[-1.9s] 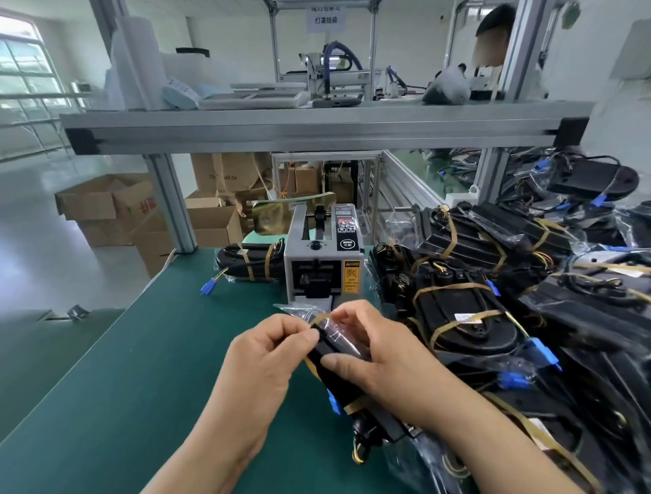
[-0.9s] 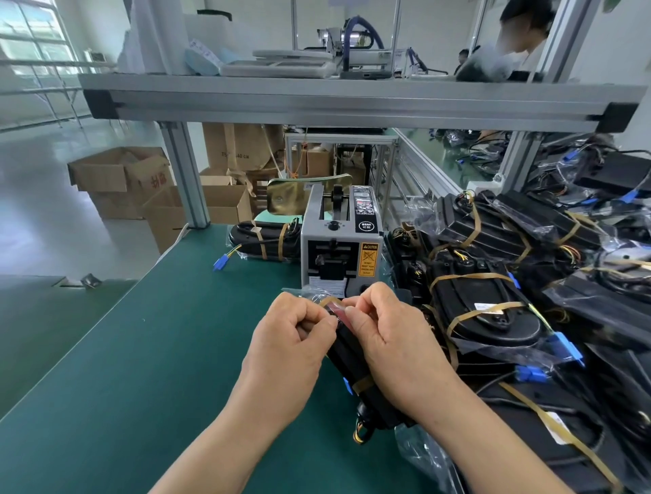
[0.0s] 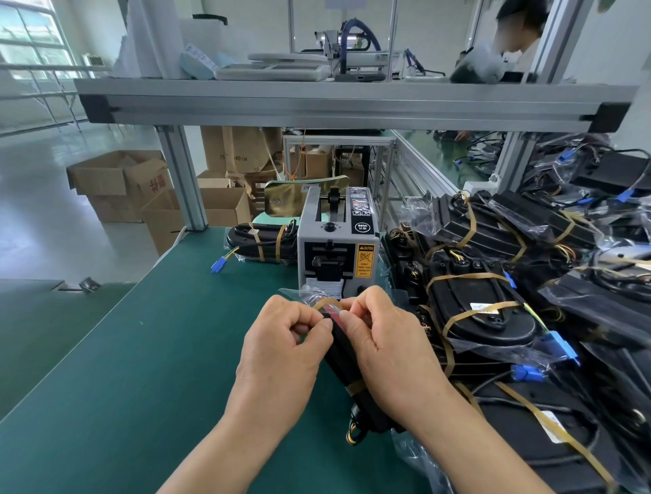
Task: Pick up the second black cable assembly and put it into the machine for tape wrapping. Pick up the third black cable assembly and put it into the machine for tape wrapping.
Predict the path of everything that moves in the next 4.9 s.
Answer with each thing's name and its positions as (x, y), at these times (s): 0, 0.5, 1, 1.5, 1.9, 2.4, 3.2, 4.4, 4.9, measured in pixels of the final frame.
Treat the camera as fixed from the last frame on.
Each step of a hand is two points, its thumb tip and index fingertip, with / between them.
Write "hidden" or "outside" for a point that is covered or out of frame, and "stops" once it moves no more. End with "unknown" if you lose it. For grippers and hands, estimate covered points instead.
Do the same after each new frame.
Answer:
black cable assembly with rubber bands and blue plug: (351, 369) (349, 369) (350, 363) (373, 359) (383, 371) (365, 356) (237, 270) stops
black cable assembly with rubber bands and blue plug: (544, 222) (544, 222) (544, 222) (544, 222) (544, 222) (544, 222) (544, 222) (547, 214) (530, 210)
left hand: (325, 319)/(325, 325) (328, 320)/(327, 320) (347, 313)/(313, 310) (373, 325)/(342, 302) (349, 308)/(343, 309) (321, 336)/(301, 289) (207, 248)/(205, 269) (422, 254)/(432, 257) (445, 167)/(435, 191)
right hand: (337, 304)/(353, 324) (335, 305)/(352, 325) (347, 307)/(357, 322) (375, 305)/(385, 321) (340, 345)/(362, 294) (356, 304)/(344, 286) (341, 312)/(330, 287) (557, 196)/(530, 219) (541, 222)/(508, 227)

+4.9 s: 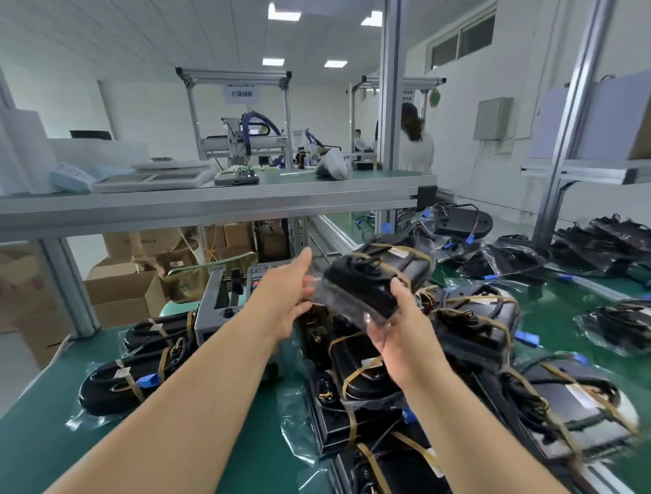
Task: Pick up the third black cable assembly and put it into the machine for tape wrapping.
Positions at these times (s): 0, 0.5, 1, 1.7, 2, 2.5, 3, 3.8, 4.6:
black cable assembly with rubber bands and blue plug: (378, 277) (268, 467) outside (267, 482) (293, 444) (296, 434) (291, 439) (269, 462) (270, 462)
left hand: (312, 251)/(313, 267) (263, 411)/(267, 377) (225, 429)/(251, 381) (246, 347)/(260, 347) (206, 354)/(214, 359) (231, 344)/(231, 348) (231, 343)/(223, 353) (266, 381)/(257, 408) (268, 384)/(260, 406)
right hand: (389, 284)/(369, 291) (287, 455)/(288, 382) (231, 473)/(233, 405) (238, 487)/(246, 405) (275, 411)/(300, 366) (279, 407)/(306, 368) (265, 426)/(290, 370) (310, 384)/(264, 380) (311, 385)/(264, 384)

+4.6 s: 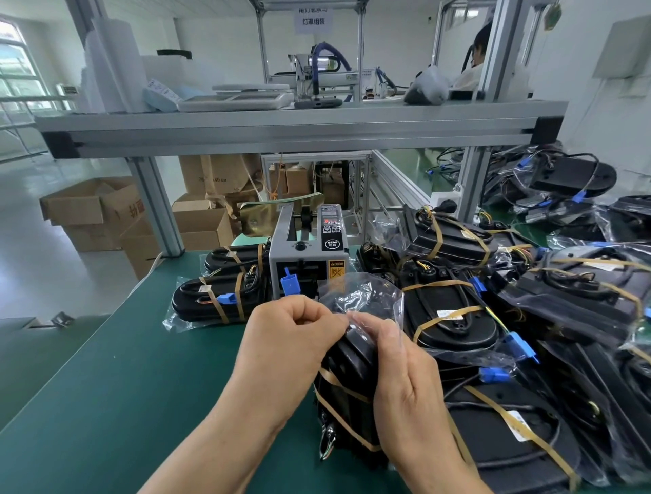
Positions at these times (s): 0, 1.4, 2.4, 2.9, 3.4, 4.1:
black cable assembly with rubber bands and blue plug: (352, 387) (344, 384) (370, 374) (349, 399) (338, 397) (334, 401)
left hand: (350, 314)/(343, 334) (307, 299)/(312, 309) (288, 250)/(297, 269) (335, 369)/(342, 350) (321, 369)/(325, 353) (299, 356)/(303, 363)
right hand: (400, 321)/(346, 314) (397, 323)/(341, 316) (433, 325)/(380, 315) (397, 350)/(344, 342) unknown

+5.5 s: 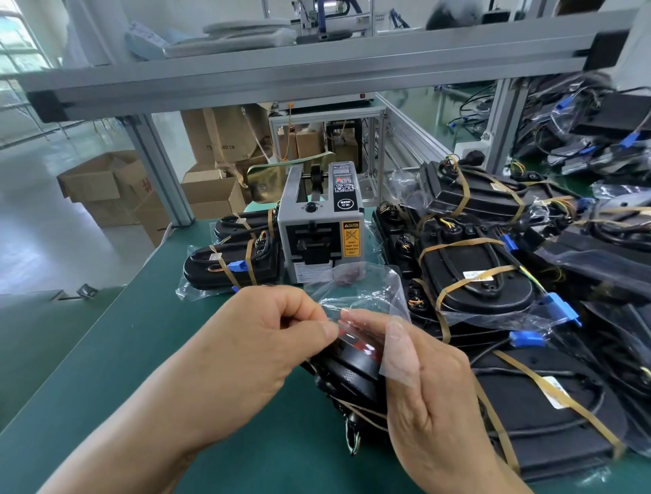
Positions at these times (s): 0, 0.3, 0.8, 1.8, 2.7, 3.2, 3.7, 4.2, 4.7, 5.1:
black cable assembly with rubber bands and blue plug: (353, 373) (355, 373) (351, 372) (339, 354) (372, 330) (370, 327) (365, 328) stops
left hand: (344, 323)/(335, 337) (341, 329)/(332, 331) (322, 313)/(323, 319) (306, 382)/(301, 308) (306, 256)/(310, 258) (315, 242)/(314, 241) (370, 314)/(362, 325) (370, 325)/(362, 333) (373, 322)/(365, 331) (376, 326)/(360, 326)
right hand: (398, 322)/(347, 314) (400, 321)/(348, 313) (402, 319)/(347, 317) (411, 352)/(403, 267) (384, 342)/(394, 300) (373, 342)/(382, 313) (365, 358)/(371, 303) (360, 368)/(362, 310) (352, 364)/(364, 315) (354, 363)/(362, 317)

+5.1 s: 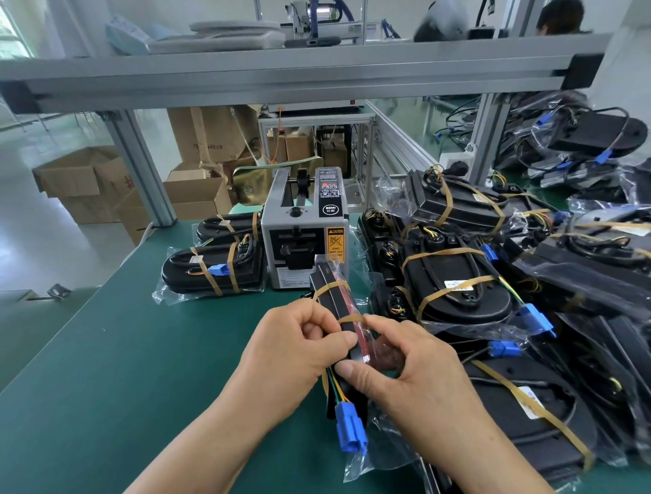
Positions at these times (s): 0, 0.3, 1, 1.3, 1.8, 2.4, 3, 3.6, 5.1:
black cable assembly with rubber bands and blue plug: (344, 338) (342, 340) (343, 341) (347, 339) (357, 340) (350, 337) (344, 341) (343, 342) (372, 304)
left hand: (357, 335)/(340, 335) (359, 314)/(333, 332) (336, 334)/(334, 331) (331, 334)/(337, 331) (296, 245)/(298, 252) (293, 238)/(287, 241) (324, 266)/(312, 273) (325, 266)/(312, 275) (300, 246)/(294, 248)
right hand: (333, 374)/(341, 327) (330, 375)/(341, 327) (347, 344)/(355, 327) (350, 309)/(365, 314) (351, 285)/(348, 267) (333, 290)/(336, 273) (324, 295)/(325, 282) (323, 296)/(324, 282) (369, 254)/(380, 239)

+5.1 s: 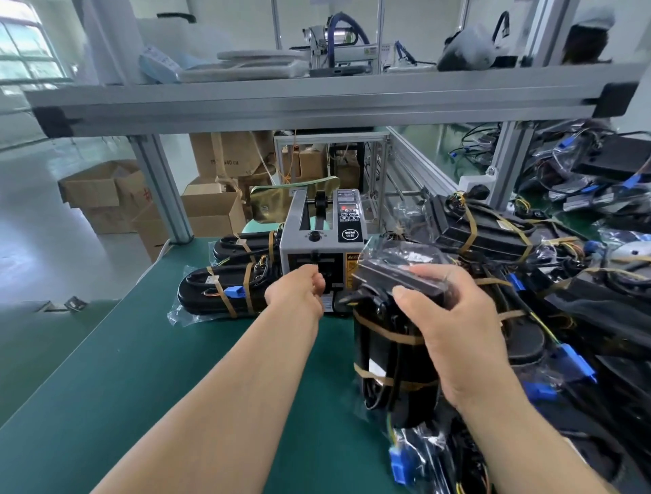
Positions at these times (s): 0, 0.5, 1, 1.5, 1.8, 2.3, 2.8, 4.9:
black cable assembly with rubber bands and blue plug: (397, 341) (397, 347) (398, 369) (392, 368) (391, 370) (387, 370) (405, 364) (361, 364)
left hand: (317, 270)/(311, 271) (338, 281)/(329, 304) (381, 310)/(380, 328) (368, 312)/(362, 328) (374, 312)/(363, 325) (365, 300)/(351, 307) (399, 328)/(371, 305) (307, 282)/(315, 287)
right hand: (394, 287)/(406, 272) (412, 296)/(401, 288) (459, 320)/(388, 305) (451, 317)/(384, 307) (454, 324)/(383, 311) (449, 325)/(381, 311) (395, 350)/(404, 319) (338, 403)/(383, 341)

